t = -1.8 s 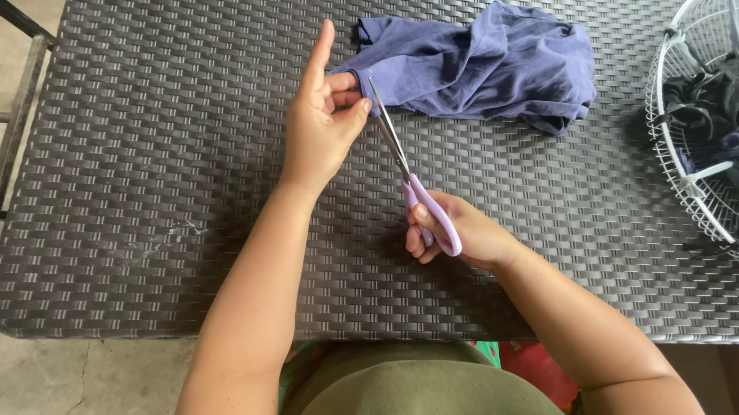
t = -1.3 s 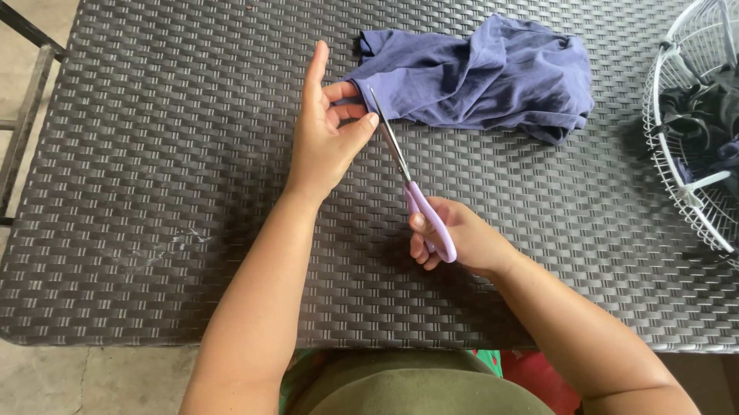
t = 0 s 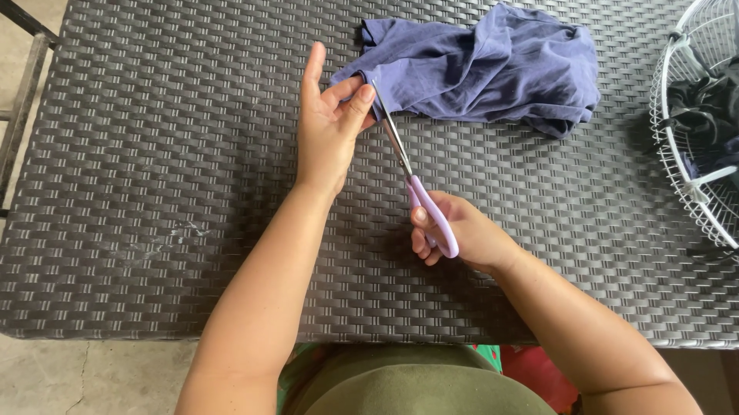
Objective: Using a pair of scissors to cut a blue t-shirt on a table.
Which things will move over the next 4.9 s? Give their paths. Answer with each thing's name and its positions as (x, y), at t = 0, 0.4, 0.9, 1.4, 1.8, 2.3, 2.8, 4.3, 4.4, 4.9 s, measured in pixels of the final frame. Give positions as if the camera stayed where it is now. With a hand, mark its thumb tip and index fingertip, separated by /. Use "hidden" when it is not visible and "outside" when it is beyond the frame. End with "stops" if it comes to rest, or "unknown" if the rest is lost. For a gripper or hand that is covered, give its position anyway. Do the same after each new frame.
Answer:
lilac-handled scissors: (411, 176) (410, 176) (413, 173) (415, 172) (415, 173) (433, 159) (475, 132) (491, 129) (493, 124) (477, 127)
left hand: (369, 91)/(318, 48) (359, 89)/(310, 46) (372, 94)/(311, 48) (382, 110)/(321, 47) (369, 103)/(321, 50) (358, 96)/(315, 68) (419, 152)/(418, 136) (426, 142)/(440, 154) (433, 147)/(441, 162) (437, 158)/(446, 152)
right hand: (413, 208)/(412, 218) (412, 210)/(410, 217) (418, 204)/(416, 217) (422, 202)/(417, 215) (418, 206)/(419, 217) (447, 178)/(420, 200) (460, 170)/(449, 179) (446, 166)/(479, 146) (446, 163)/(476, 148) (442, 166)/(468, 156)

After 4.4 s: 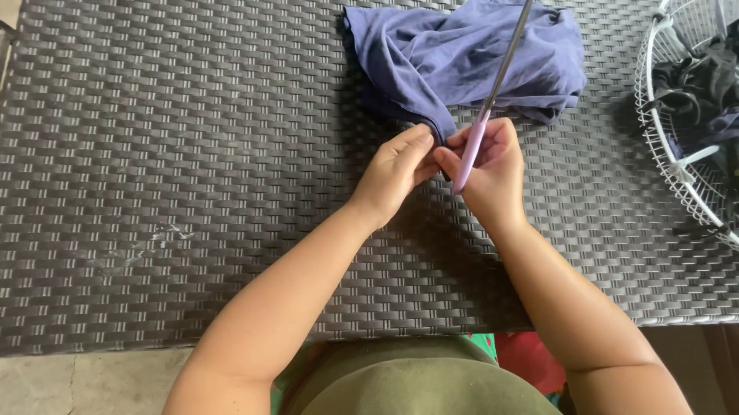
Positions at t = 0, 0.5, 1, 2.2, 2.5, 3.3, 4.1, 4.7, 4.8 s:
lilac-handled scissors: (486, 111) (470, 114) (454, 126) (481, 103) (493, 101) (500, 112) (469, 118) (405, 164) (406, 165)
left hand: (426, 135)/(434, 151) (429, 147)/(439, 140) (423, 152)/(423, 145) (415, 124)/(419, 117) (407, 116)/(409, 111) (424, 138)/(427, 150) (409, 120)/(412, 99) (340, 73)/(336, 43) (347, 76)/(351, 49)
right hand: (439, 152)/(469, 135) (435, 155)/(462, 144) (431, 163)/(455, 150) (450, 145)/(445, 145) (441, 152)/(456, 140) (437, 156)/(462, 135) (427, 173)/(440, 152) (417, 204)/(412, 203) (418, 204)/(412, 202)

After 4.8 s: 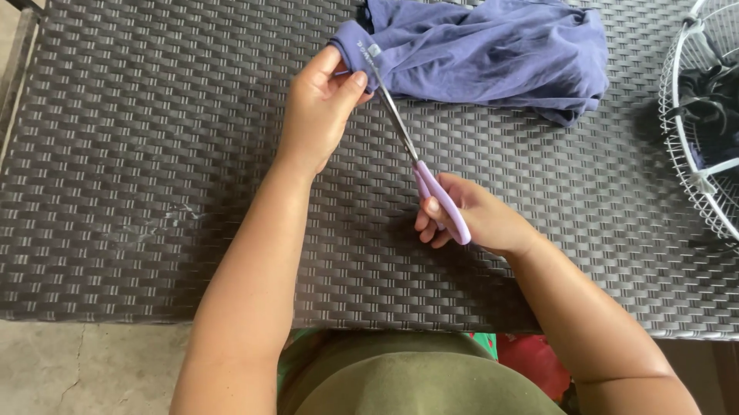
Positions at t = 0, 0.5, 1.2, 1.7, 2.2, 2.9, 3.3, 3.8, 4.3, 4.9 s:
lilac-handled scissors: (416, 161) (415, 163) (418, 161) (419, 167) (497, 106) (498, 111) (499, 112) (506, 102) (440, 127) (408, 168)
left hand: (361, 72)/(365, 45) (363, 80)/(368, 67) (386, 101)/(384, 83) (383, 104)/(382, 83) (402, 120)/(398, 94) (428, 137)/(426, 132) (434, 166)/(442, 134) (407, 148)/(424, 141) (421, 111)/(402, 134) (355, 79)/(364, 47)
right hand: (427, 201)/(420, 200) (424, 208)/(423, 205) (426, 199)/(421, 202) (420, 204)/(425, 212) (472, 156)/(481, 149) (452, 157)/(482, 142) (453, 157)/(481, 143) (460, 149)/(485, 135) (421, 165)/(448, 154) (426, 199)/(408, 212)

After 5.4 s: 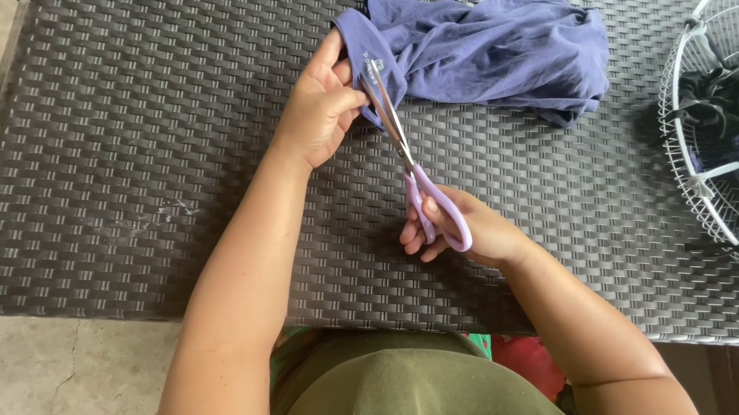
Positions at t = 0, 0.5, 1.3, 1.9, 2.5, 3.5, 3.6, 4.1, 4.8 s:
left hand: (364, 96)/(359, 17) (383, 117)/(360, 21) (386, 129)/(356, 30) (401, 147)/(385, 45) (351, 53)/(374, 75) (358, 83)/(365, 40) (355, 85)/(363, 31) (370, 92)/(348, 15) (406, 143)/(384, 41)
right hand: (426, 198)/(410, 211) (417, 198)/(412, 210) (410, 200)/(408, 215) (420, 189)/(416, 208) (405, 205)/(412, 216) (421, 204)/(419, 218) (422, 201)/(420, 216) (427, 203)/(420, 222) (428, 192)/(411, 214)

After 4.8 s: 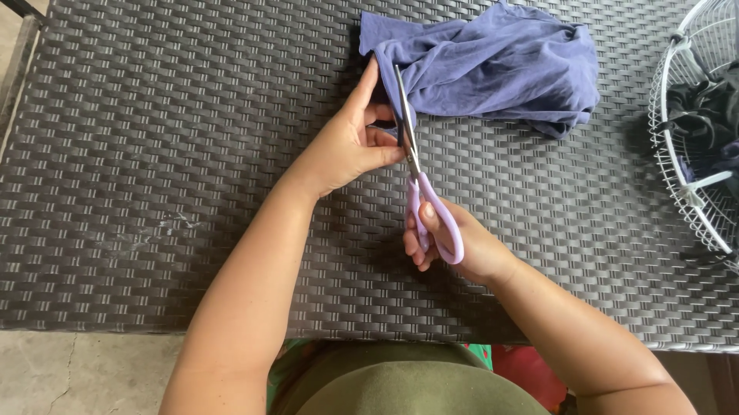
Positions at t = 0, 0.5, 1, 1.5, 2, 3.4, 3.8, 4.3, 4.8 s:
lilac-handled scissors: (416, 176) (414, 178) (417, 176) (418, 178) (401, 199) (406, 194) (407, 192) (411, 184) (406, 188)
blue t-shirt: (483, 69) (486, 69) (489, 68) (487, 69) (482, 73) (459, 81) (462, 81) (471, 80) (468, 80)
left hand: (405, 155)/(383, 58) (407, 158)/(380, 54) (407, 165)/(389, 67) (411, 168)/(396, 66) (339, 73)/(386, 84) (354, 120)/(302, 32) (368, 130)/(320, 34) (391, 141)/(344, 48) (361, 97)/(342, 31)
right hand: (426, 203)/(410, 224) (416, 211)/(416, 228) (423, 205)/(410, 225) (422, 206)/(409, 226) (403, 238)/(408, 243) (406, 230)/(408, 232) (405, 232)/(411, 237) (413, 219)/(415, 229) (404, 223)/(410, 230)

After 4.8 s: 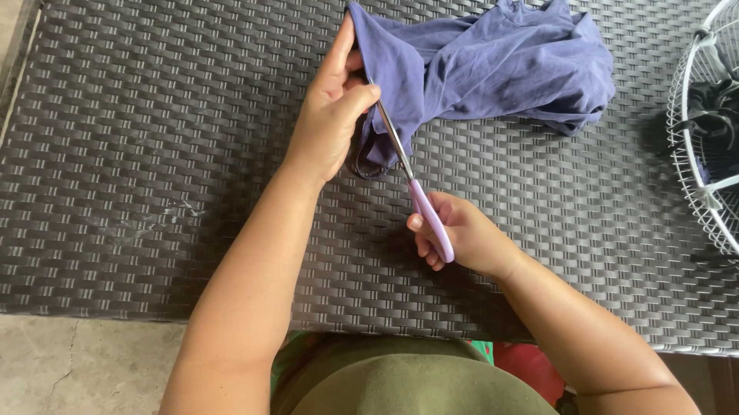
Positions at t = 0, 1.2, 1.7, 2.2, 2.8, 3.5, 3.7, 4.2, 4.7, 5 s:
lilac-handled scissors: (412, 181) (423, 173) (417, 177) (411, 188) (401, 203) (415, 177) (415, 178) (420, 179) (420, 184) (422, 186)
blue t-shirt: (480, 69) (489, 69) (487, 69) (483, 69) (451, 67) (462, 79) stops
left hand: (369, 86)/(351, 15) (400, 135)/(385, 37) (394, 122)/(376, 30) (368, 89)/(378, 87) (302, 59)/(371, 47) (364, 96)/(348, 21) (362, 95)/(346, 19) (380, 118)/(369, 41) (376, 121)/(373, 51) (377, 124)/(374, 53)
right hand: (409, 216)/(415, 224) (429, 206)/(424, 221) (414, 215)/(419, 221) (410, 228)/(417, 230) (405, 242)/(420, 245) (413, 217)/(428, 220) (415, 217)/(433, 220) (425, 217)/(424, 219) (425, 222)/(428, 226) (424, 228)/(428, 228)

